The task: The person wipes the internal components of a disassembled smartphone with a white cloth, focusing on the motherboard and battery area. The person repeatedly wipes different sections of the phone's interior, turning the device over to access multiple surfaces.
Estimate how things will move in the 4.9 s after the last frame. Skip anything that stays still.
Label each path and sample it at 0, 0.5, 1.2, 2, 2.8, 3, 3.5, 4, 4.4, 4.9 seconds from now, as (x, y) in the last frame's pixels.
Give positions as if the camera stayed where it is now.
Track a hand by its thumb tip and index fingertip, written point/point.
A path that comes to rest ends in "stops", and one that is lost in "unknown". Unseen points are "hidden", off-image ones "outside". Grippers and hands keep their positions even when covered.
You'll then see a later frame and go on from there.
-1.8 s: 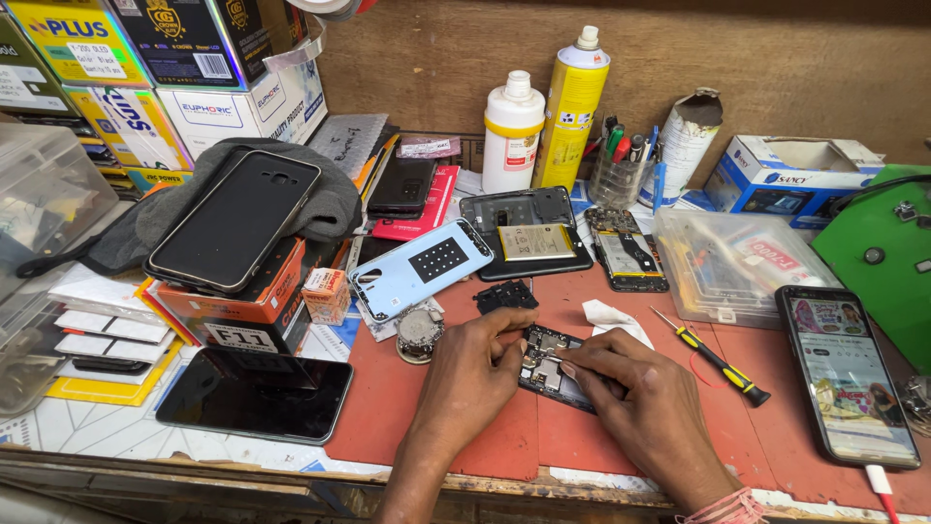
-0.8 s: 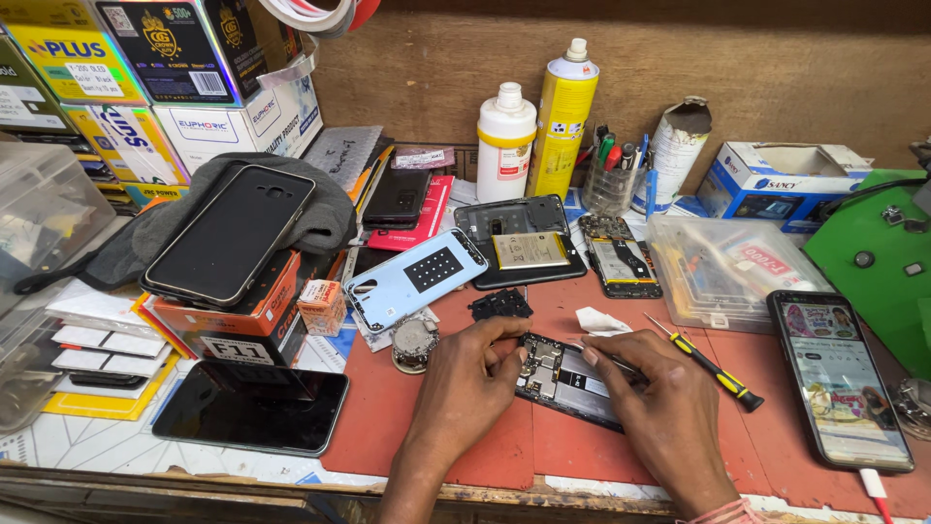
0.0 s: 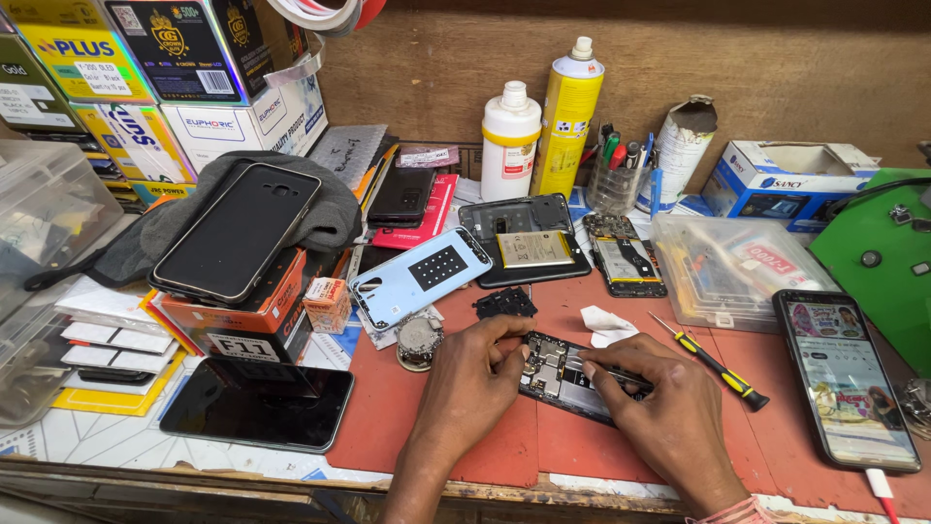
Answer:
opened smartphone frame with exposed motherboard: (585, 380) (587, 380) (587, 380) (585, 383) (589, 371) (583, 371) (600, 326) stops
metal tweezers: (608, 370) (608, 368) (608, 370) (597, 351) (608, 347) (610, 343) (602, 347) (575, 355) (577, 344) (560, 348)
left hand: (524, 351)/(525, 323) (524, 353)/(527, 324) (524, 353)/(525, 323) (547, 412)/(545, 312) (558, 408)/(551, 343) (551, 375)/(551, 354) (579, 354)/(569, 325) (558, 355)/(572, 313) (558, 354)/(572, 317) (538, 354)/(568, 320)
right hand: (588, 369)/(592, 354) (585, 369)/(591, 353) (589, 373)/(591, 359) (594, 366)/(590, 335) (601, 358)/(605, 334) (604, 353)/(608, 330) (599, 357)/(604, 335) (577, 373)/(579, 344) (577, 356)/(585, 329) (561, 361)/(566, 337)

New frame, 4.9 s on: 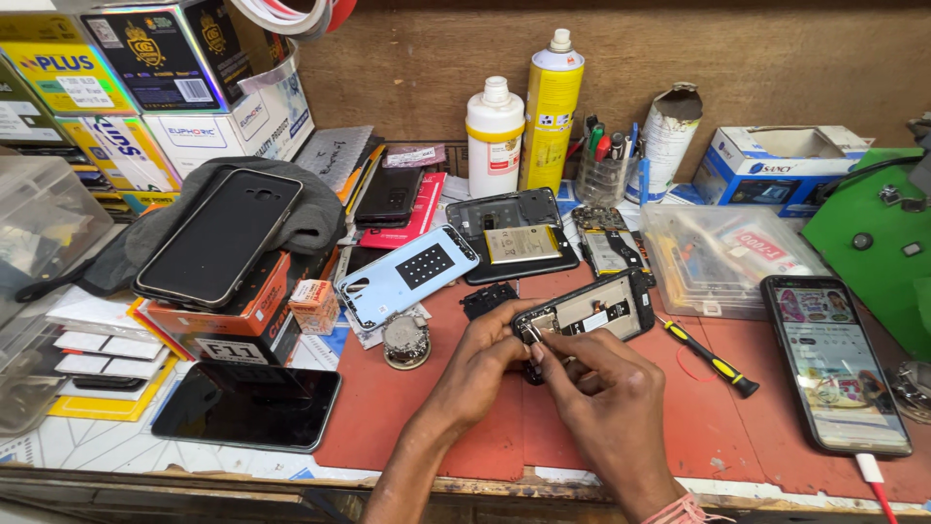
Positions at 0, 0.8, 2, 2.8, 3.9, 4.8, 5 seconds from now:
metal tweezers: (541, 341) (542, 342) (546, 347) (549, 344) (550, 343) (550, 343) (575, 331)
right hand: (543, 353)/(548, 330) (545, 354)/(545, 333) (548, 356)/(552, 339) (551, 354)/(553, 333) (552, 351)/(555, 339) (555, 352)/(558, 341) (573, 340)/(576, 324)

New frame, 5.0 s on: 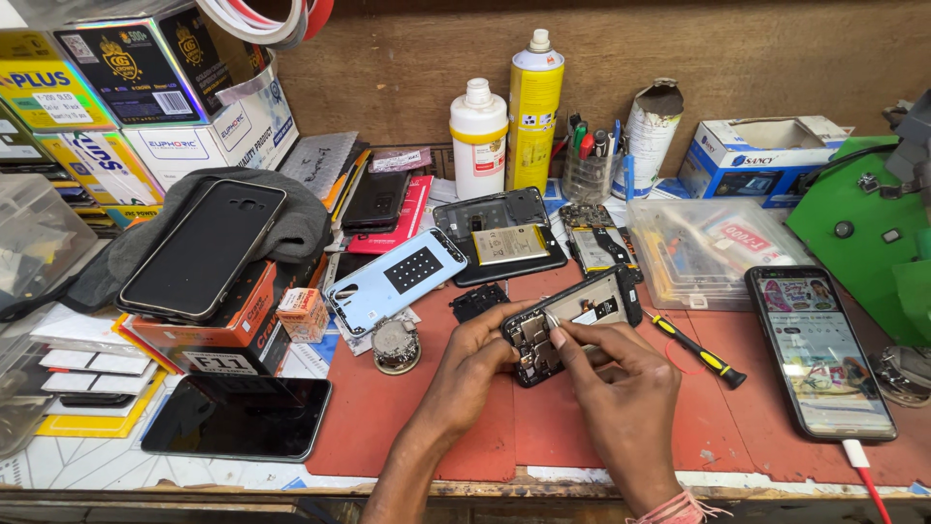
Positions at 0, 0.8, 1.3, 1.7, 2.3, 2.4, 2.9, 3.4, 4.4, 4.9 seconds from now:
metal tweezers: (559, 329) (542, 337) (544, 337) (544, 338) (542, 339) (548, 337) (565, 361) (563, 352) (562, 351) (553, 348)
left hand: (511, 347)/(540, 307) (526, 345)/(540, 304) (526, 346)/(540, 305) (526, 345)/(540, 304) (527, 343)/(541, 304) (521, 340)/(532, 300) (495, 318)/(513, 293) stops
right hand: (557, 338)/(560, 322) (545, 346)/(547, 325) (546, 346)/(547, 327) (546, 346)/(547, 328) (545, 346)/(548, 328) (547, 346)/(555, 327) (543, 351)/(546, 335) (542, 348)/(546, 328) (545, 350)/(547, 332) (542, 352)/(540, 328)

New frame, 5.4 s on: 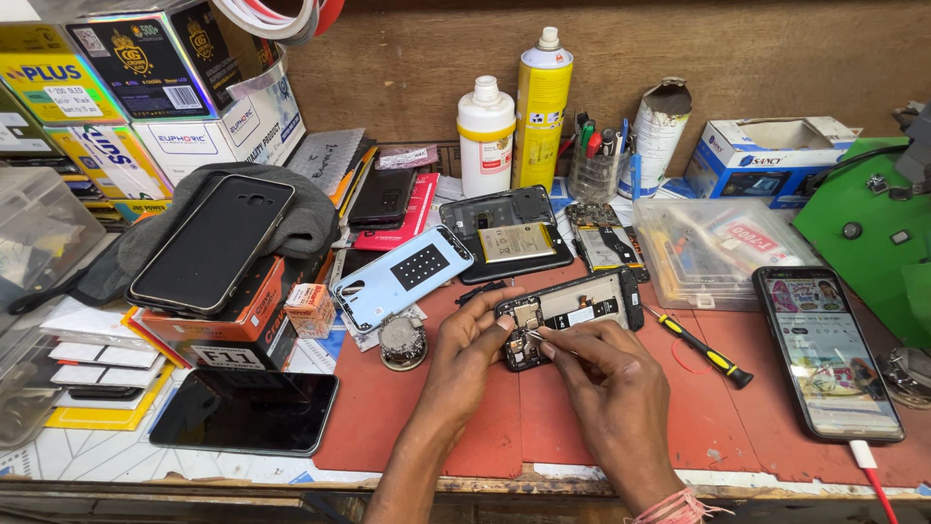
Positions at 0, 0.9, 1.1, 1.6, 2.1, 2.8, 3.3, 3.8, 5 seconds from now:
opened smartphone frame with exposed motherboard: (569, 316) (569, 316) (567, 312) (563, 310) (562, 309) (563, 309) (564, 309) (564, 311) (556, 363)
metal tweezers: (557, 345) (564, 363) (562, 363) (545, 355) (539, 350) (536, 346) (536, 347) (534, 347) (651, 313)
left hand: (508, 318)/(524, 290) (507, 316)/(523, 291) (508, 318)/(520, 294) (515, 315)/(528, 296) (515, 315)/(528, 295) (515, 316)/(528, 296) (516, 318)/(529, 298) (515, 318)/(530, 299) (483, 313)/(510, 313)
right hand: (550, 349)/(548, 326) (543, 353)/(546, 334) (541, 355)/(546, 333) (539, 359)/(545, 339) (539, 361)/(547, 342) (539, 361)/(543, 341) (541, 358)/(545, 343) (542, 359)/(543, 346) (658, 311)/(645, 301)

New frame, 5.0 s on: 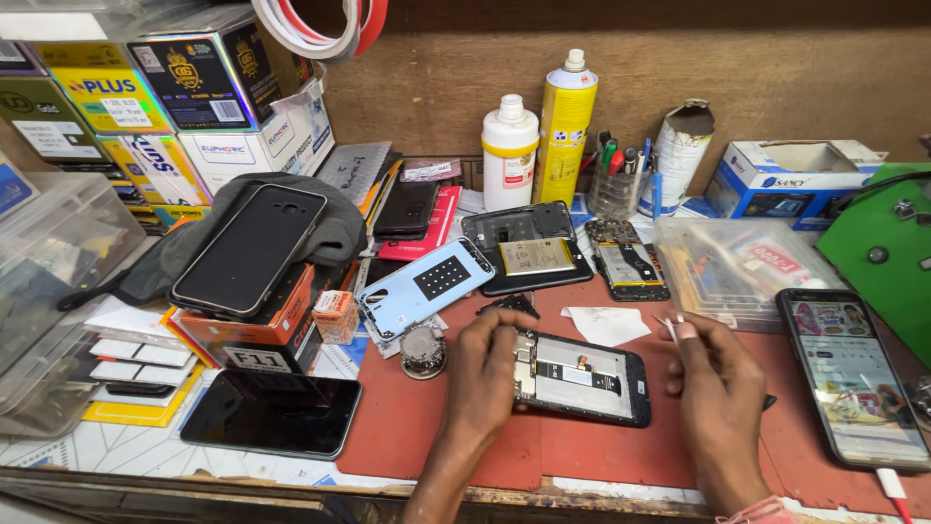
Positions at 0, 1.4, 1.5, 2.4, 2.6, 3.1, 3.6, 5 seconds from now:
opened smartphone frame with exposed motherboard: (577, 378) (586, 390) (586, 389) (601, 386) (594, 383) (591, 384) (582, 384) (583, 383)
metal tweezers: (673, 332) hidden hidden (697, 362) stops
small white cloth: (607, 325) (607, 325) (607, 325) (647, 301) (620, 331) (603, 315) (614, 309) (614, 309)
left hand: (506, 327)/(532, 327) (544, 353)/(542, 347) (543, 351)/(543, 346) (601, 429)/(575, 326) (597, 403)/(568, 323) (583, 401)/(571, 349) (510, 343)/(534, 319) (494, 340)/(509, 310)
right hand: (680, 330)/(667, 319) (606, 333)/(614, 303) (605, 335)/(608, 304) (661, 306)/(658, 300) (638, 329)/(627, 311) (637, 337)/(617, 286) (608, 372)/(605, 364) (555, 421)/(554, 342)

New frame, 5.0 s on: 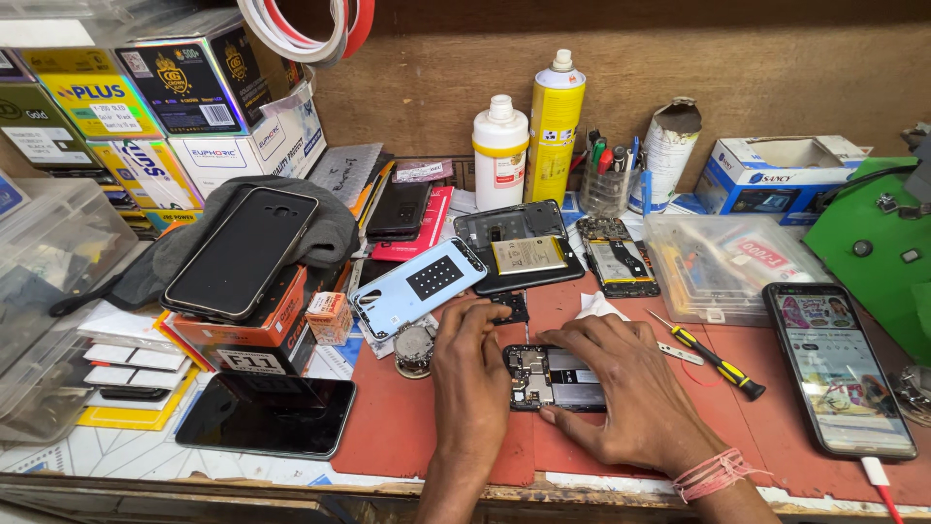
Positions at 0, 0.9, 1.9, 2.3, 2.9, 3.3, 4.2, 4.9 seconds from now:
left hand: (486, 338)/(500, 308) (490, 358)/(499, 323) (526, 394)/(542, 373) (530, 376)/(525, 368) (524, 383)/(526, 367) stops
right hand: (547, 417)/(545, 339) (560, 389)/(563, 338) (549, 405)/(556, 339) stops

